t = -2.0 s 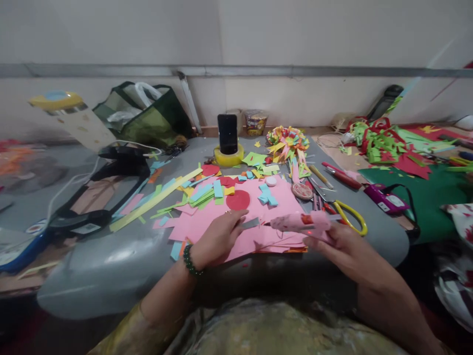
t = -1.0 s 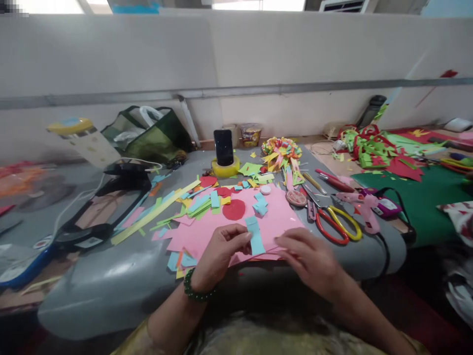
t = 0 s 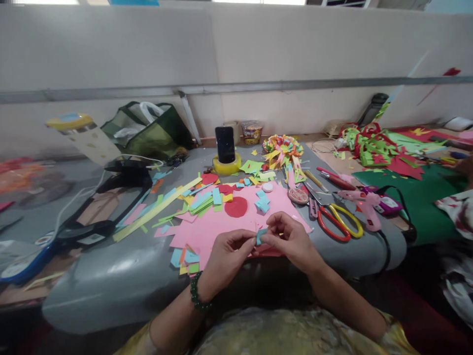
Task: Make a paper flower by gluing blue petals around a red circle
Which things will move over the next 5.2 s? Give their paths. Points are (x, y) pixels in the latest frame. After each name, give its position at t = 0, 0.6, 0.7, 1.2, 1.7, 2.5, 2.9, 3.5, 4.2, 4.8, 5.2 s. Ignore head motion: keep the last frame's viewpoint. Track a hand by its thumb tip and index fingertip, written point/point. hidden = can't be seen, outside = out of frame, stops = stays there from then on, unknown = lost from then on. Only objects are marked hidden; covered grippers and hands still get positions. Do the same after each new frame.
pink hot glue gun: (366, 205) (366, 205) (366, 205) (366, 205) (366, 205) (370, 201) (331, 206) (258, 218) (257, 216) (386, 195) (371, 201)
blue paper petal strip: (261, 237) (259, 242) (257, 243) (266, 198) (274, 205) stops
blue paper petal strip: (217, 197) (217, 197) (217, 197) (217, 197) (218, 198) (243, 224) (240, 223) (234, 221) (233, 223) (224, 211) (240, 214)
left hand: (262, 238)/(264, 243) (265, 248)/(263, 248) (262, 248)/(261, 247) (211, 196)/(207, 203) (216, 190)/(217, 193) (241, 223)/(239, 223) (237, 223)/(233, 227) (232, 226)/(228, 236) (230, 225)/(228, 237) (230, 212)/(224, 212) (244, 211)/(233, 212)
right hand: (257, 238)/(266, 227) (257, 239)/(261, 224) (261, 237)/(263, 223) (271, 200)/(267, 196) (284, 188)/(280, 190) (357, 202)/(370, 211) (313, 214)/(307, 213) (258, 230)/(264, 234) (258, 228)/(260, 228) (363, 195)/(373, 207) (355, 208)/(377, 218)

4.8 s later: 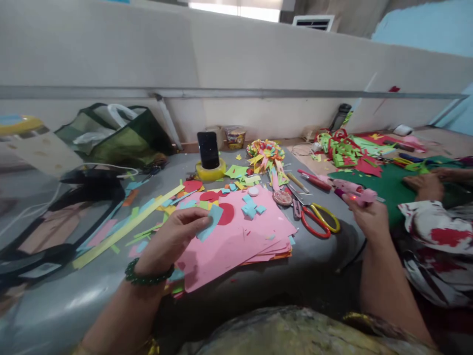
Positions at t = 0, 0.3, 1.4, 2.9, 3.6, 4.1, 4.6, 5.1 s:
pink hot glue gun: (356, 193) (344, 199) stops
blue paper petal strip: (210, 222) (228, 222) (247, 236) (261, 208) (261, 211) hidden hidden hidden
left hand: (216, 221)/(210, 222) (232, 219)/(220, 221) (249, 236)/(248, 242) (209, 224)/(208, 223) (244, 223)/(240, 213) (234, 211)/(236, 204) (185, 196)/(186, 201) (181, 197)/(182, 200)
right hand: (339, 194)/(347, 204) (333, 206)/(351, 214) (248, 235)/(257, 242) (262, 203)/(262, 195) (264, 215)/(260, 211) (268, 207)/(267, 206) (265, 219)/(258, 217) (286, 205)/(279, 202)

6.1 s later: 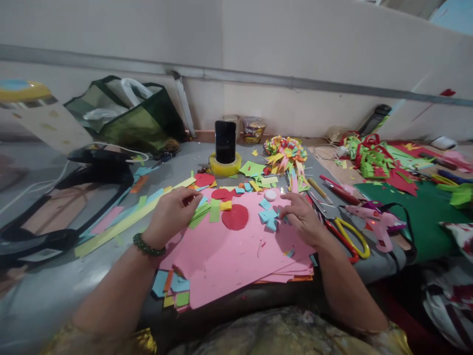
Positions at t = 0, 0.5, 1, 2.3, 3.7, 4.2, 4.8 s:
blue paper petal strip: hidden hidden hidden hidden (178, 186) (221, 218) (243, 237)
left hand: (200, 196)/(201, 201) (200, 195)/(201, 200) (202, 195)/(202, 201) (192, 197)/(195, 199) (179, 182)/(172, 196) (228, 215)/(216, 222) (234, 240)/(236, 248)
right hand: (289, 211)/(279, 219) (280, 212)/(268, 213) (287, 207)/(276, 211) (318, 196)/(309, 199) unknown

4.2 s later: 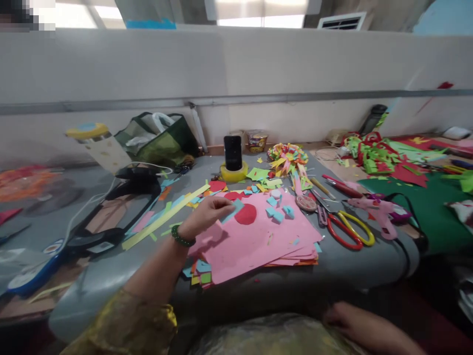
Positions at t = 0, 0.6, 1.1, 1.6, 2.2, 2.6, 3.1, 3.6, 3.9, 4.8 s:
pink hot glue gun: (378, 210) (378, 206) (310, 223) (284, 226) (293, 227) (375, 200) (367, 205) stops
blue paper petal strip: (232, 211) (252, 229) (252, 231) (250, 230) (247, 234) (243, 208) (248, 213) (251, 218) (256, 221) (258, 230)
left hand: (237, 207)/(228, 215) (245, 232)/(247, 239) (244, 238)/(252, 244) (244, 238)/(250, 246) (244, 234)/(252, 232) (244, 210)/(236, 219) (252, 212)/(243, 223) (257, 221)/(250, 232) (256, 226)/(255, 234) (254, 233)/(258, 243)

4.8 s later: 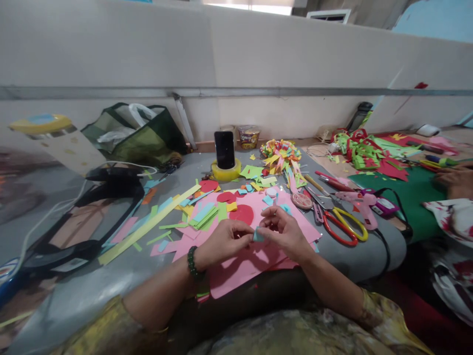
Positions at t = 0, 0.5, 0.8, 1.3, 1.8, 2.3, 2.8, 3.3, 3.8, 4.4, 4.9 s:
blue paper petal strip: (259, 235) (305, 203) (282, 202) (280, 203) stops
green paper petal strip: (222, 211) (222, 211) (222, 211) (222, 211) (222, 211) (222, 211) (222, 211) (222, 211) (223, 208) (220, 198) (252, 241)
left hand: (253, 238)/(257, 247) (239, 214)/(241, 214) (213, 194)/(214, 199) (201, 190)/(202, 193) (198, 189)/(197, 191) (213, 214)/(201, 211) (217, 209)/(206, 208) (229, 217)/(214, 221) (222, 216)/(216, 221) (217, 197)/(210, 208) (245, 239)/(244, 248)
right hand: (256, 229)/(262, 217) (299, 202)/(305, 190) (281, 200)/(283, 193) (281, 200)/(281, 196) (303, 184)/(304, 183) (332, 219)/(333, 218) (298, 206)/(297, 204) (297, 206)/(294, 205) (297, 205)/(295, 205) (313, 202)/(312, 200) (388, 211)/(394, 216)

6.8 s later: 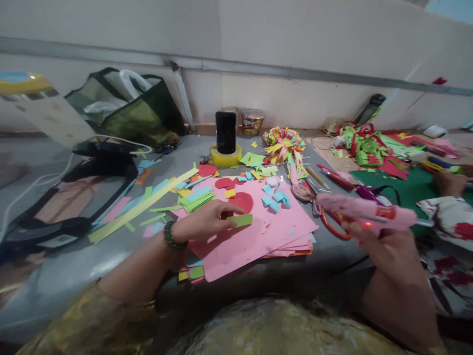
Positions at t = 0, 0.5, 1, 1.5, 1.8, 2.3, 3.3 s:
pink hot glue gun: (370, 213) (367, 198) stops
green paper petal strip: (241, 221) (241, 205) (247, 210) (251, 213) (252, 216) (251, 221) (260, 201)
left hand: (242, 223)/(243, 225) (243, 209)/(229, 218) (252, 217)/(239, 225) (254, 216)/(248, 228) (248, 219)/(244, 231) (246, 222)/(244, 237) (204, 210)/(202, 208)
right hand: (341, 217)/(329, 213) (342, 195)/(361, 211) (271, 225)/(256, 224) (251, 214)/(258, 222) (248, 216)/(261, 222) (249, 219)/(257, 213) (273, 193)/(274, 185)

